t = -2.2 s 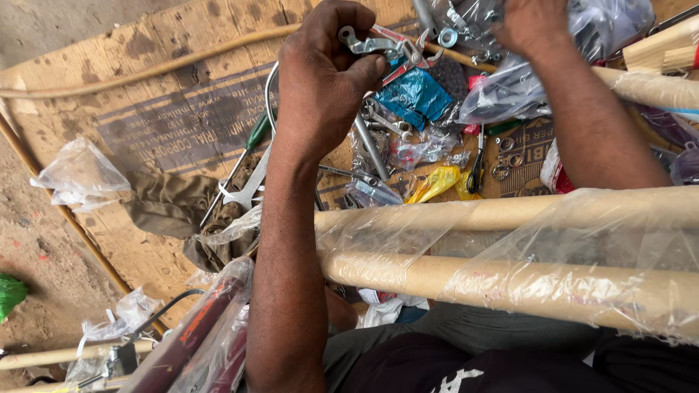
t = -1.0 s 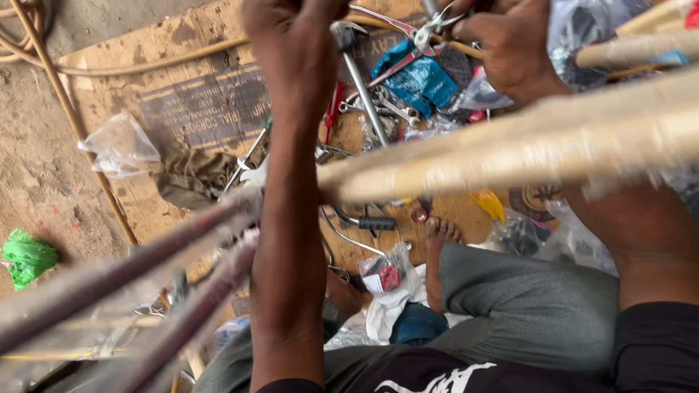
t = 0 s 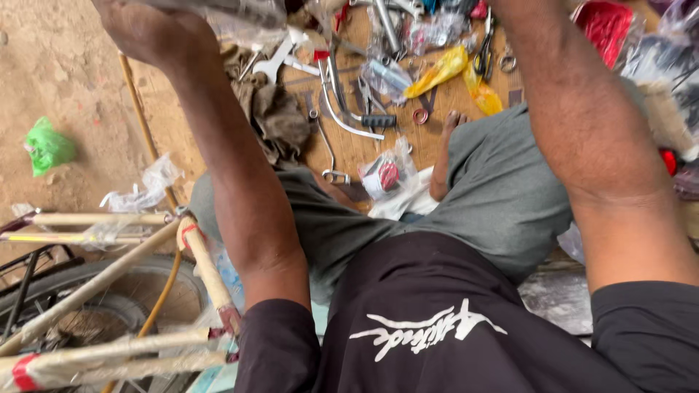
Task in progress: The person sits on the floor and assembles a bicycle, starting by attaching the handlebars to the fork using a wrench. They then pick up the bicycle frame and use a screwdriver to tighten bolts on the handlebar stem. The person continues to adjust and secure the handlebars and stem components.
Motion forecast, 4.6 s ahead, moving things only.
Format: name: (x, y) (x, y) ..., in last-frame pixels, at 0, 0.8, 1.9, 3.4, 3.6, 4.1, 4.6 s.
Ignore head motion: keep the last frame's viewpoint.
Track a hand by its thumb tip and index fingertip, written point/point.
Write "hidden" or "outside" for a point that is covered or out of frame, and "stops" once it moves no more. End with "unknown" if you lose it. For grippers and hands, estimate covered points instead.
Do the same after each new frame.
plastic-wrapped maroon bicycle frame: (278, 11) (315, 63) stops
small metal clamp bracket: hidden hidden (354, 114) hidden hidden (324, 156) (285, 136)
red screwdriver: (341, 16) hidden hidden (349, 10) (363, 37) (408, 125) (390, 123)
left hand: outside (168, 110)/(161, 88) (354, 119)/(355, 107) (298, 105)/(282, 92) (295, 89)/(290, 84) (321, 134)/(313, 119) (274, 131)/(290, 123)
right hand: (484, 34)/(472, 27) (437, 37)/(429, 19) (364, 115)/(357, 102) (361, 61)/(350, 54) (365, 59)/(359, 51) (421, 137)/(411, 117) (417, 155)/(403, 115)

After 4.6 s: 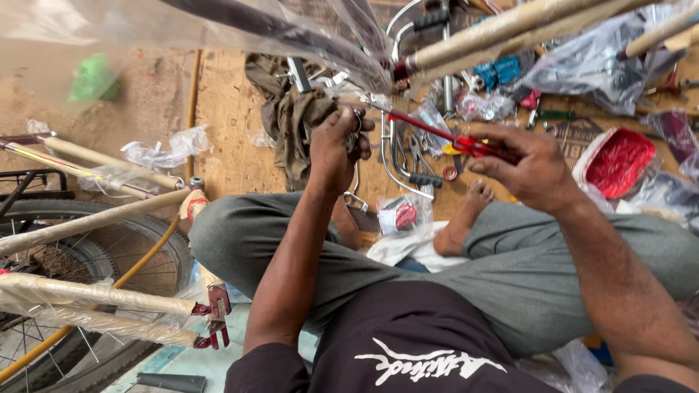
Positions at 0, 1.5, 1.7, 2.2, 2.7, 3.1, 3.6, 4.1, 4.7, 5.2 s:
small metal clamp bracket: (356, 120) (349, 106) (350, 106) (358, 106) (369, 105) (363, 107) (368, 108) (364, 108) stops
red screwdriver: (453, 140) (462, 143) (458, 145) (462, 143) (473, 136) (470, 135) (470, 140) (467, 141) (466, 134) (468, 143)
left hand: (350, 112)/(364, 111) (343, 85)/(367, 88) (345, 86)/(367, 88) (354, 86)/(376, 92) (366, 84)/(386, 91) (359, 82)/(382, 87) (363, 85)/(382, 93) (361, 86)/(379, 94) (350, 78)/(375, 88) (354, 81)/(379, 86)
right hand: (474, 171)/(472, 133) (511, 151)/(484, 144) (500, 161)/(480, 146) (490, 166)/(491, 133) (494, 159)/(501, 129) (490, 165)/(499, 132) (499, 154)/(499, 133) (495, 160)/(489, 132) (491, 159)/(494, 131) (493, 167)/(495, 140)

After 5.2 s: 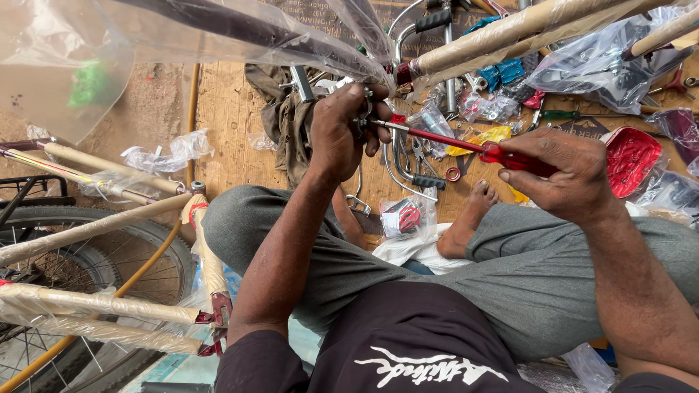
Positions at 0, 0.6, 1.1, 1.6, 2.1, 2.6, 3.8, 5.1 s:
small metal clamp bracket: (365, 111) (371, 114) (378, 120) (376, 126) (377, 124) (376, 127) (377, 129) (406, 136)
red screwdriver: (475, 148) (479, 152) (479, 154) (475, 156) (477, 156) (474, 159) (475, 153) (499, 152)
left hand: (357, 88)/(383, 91) (362, 90)/(386, 90) (372, 100)/(391, 91) (375, 101)/(388, 93) (375, 96)/(390, 93) (374, 101)/(390, 94) (375, 102)/(387, 97) (409, 109)/(417, 105)
right hand: (501, 173)/(502, 146) (505, 178)/(507, 147) (515, 176)/(503, 146) (502, 177)/(499, 152) (510, 169)/(504, 151) (514, 161)/(496, 159) (506, 165)/(499, 151) (465, 157)/(472, 138)

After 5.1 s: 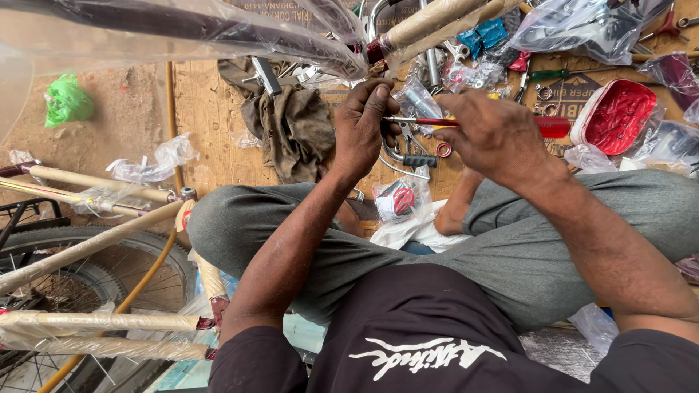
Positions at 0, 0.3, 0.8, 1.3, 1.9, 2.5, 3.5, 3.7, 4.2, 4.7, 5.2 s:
small metal clamp bracket: (384, 118) (387, 118) (389, 109) (412, 98) (385, 98) (378, 100) (393, 101) (394, 101) (392, 97) (395, 100) (390, 104)
red screwdriver: (481, 124) (484, 121) (451, 136) (432, 146) (466, 180) (429, 146) (474, 139) (476, 138) (475, 136) (477, 137) (460, 130)
left hand: (383, 90)/(392, 84) (386, 91)/(393, 84) (383, 86)/(402, 84) (409, 98)/(408, 84) (385, 90)/(387, 79) (371, 83)/(382, 86) (395, 91)/(395, 81) (398, 93)/(397, 81) (392, 89)/(393, 77) (399, 92)/(397, 79) (387, 88)/(394, 82)
right hand: (447, 133)/(452, 113) (448, 113)/(449, 108) (432, 111)/(432, 104) (426, 87)/(420, 95) (431, 111)/(432, 131) (419, 149)/(414, 129) (430, 135)/(423, 113) (435, 137)/(426, 113) (437, 136)/(427, 110) (430, 134)/(429, 113) (419, 124)/(426, 115)

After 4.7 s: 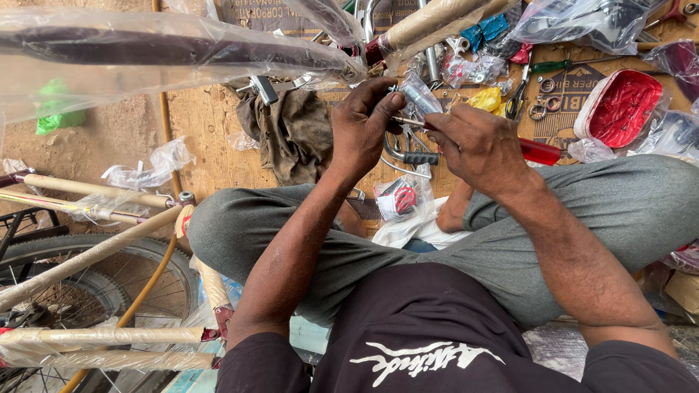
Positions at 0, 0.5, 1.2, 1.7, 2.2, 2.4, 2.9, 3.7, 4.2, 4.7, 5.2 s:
small metal clamp bracket: (394, 104) (390, 107) (398, 106) (400, 100) (401, 103) (400, 102) (402, 106) (418, 105) stops
red screwdriver: (481, 140) (463, 134) (429, 140) (439, 120) (439, 121) (439, 122) (441, 121) (442, 137) (436, 143) (438, 135) (437, 136)
left hand: (399, 96)/(396, 81) (386, 91)/(393, 83) (389, 96)/(397, 88) (388, 94)/(400, 87) (390, 95)/(399, 89) (389, 96)/(399, 88) (390, 97)/(399, 90) (409, 105)/(410, 97) stops
right hand: (432, 137)/(430, 117) (421, 128)/(428, 119) (409, 115)/(412, 111) (410, 113)/(408, 115) (412, 112)/(411, 112) (412, 112)/(412, 110) (411, 112)/(410, 111) (429, 106)/(426, 102) (434, 94)/(432, 94) (431, 99)/(428, 98) (433, 97)/(432, 93)

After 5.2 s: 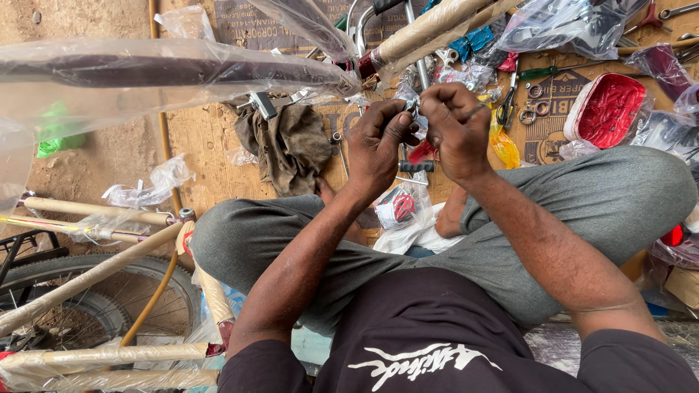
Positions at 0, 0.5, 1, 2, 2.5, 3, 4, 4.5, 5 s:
small metal clamp bracket: (414, 112) (414, 114) (415, 115) (416, 114) (417, 121) (415, 126) (410, 121) (402, 123) (403, 124)
red screwdriver: (433, 143) (431, 152) (437, 141) (436, 147) (439, 147) (442, 154) (439, 155) (441, 128) (431, 160)
left hand: (406, 115)/(407, 107) (408, 117)/(409, 110) (405, 117)/(409, 109) (403, 113)/(410, 108) (406, 117)/(412, 112) (406, 119)/(416, 115) (405, 126)/(408, 116) (398, 128)/(402, 116) (395, 125)/(399, 116)
right hand: (427, 105)/(426, 102) (424, 106)/(422, 106) (426, 113)/(425, 107) (426, 110)/(423, 106) (427, 107)/(424, 108) (430, 113)/(428, 105) (420, 113)/(417, 115) (411, 116)/(411, 120) (408, 126)/(411, 115)

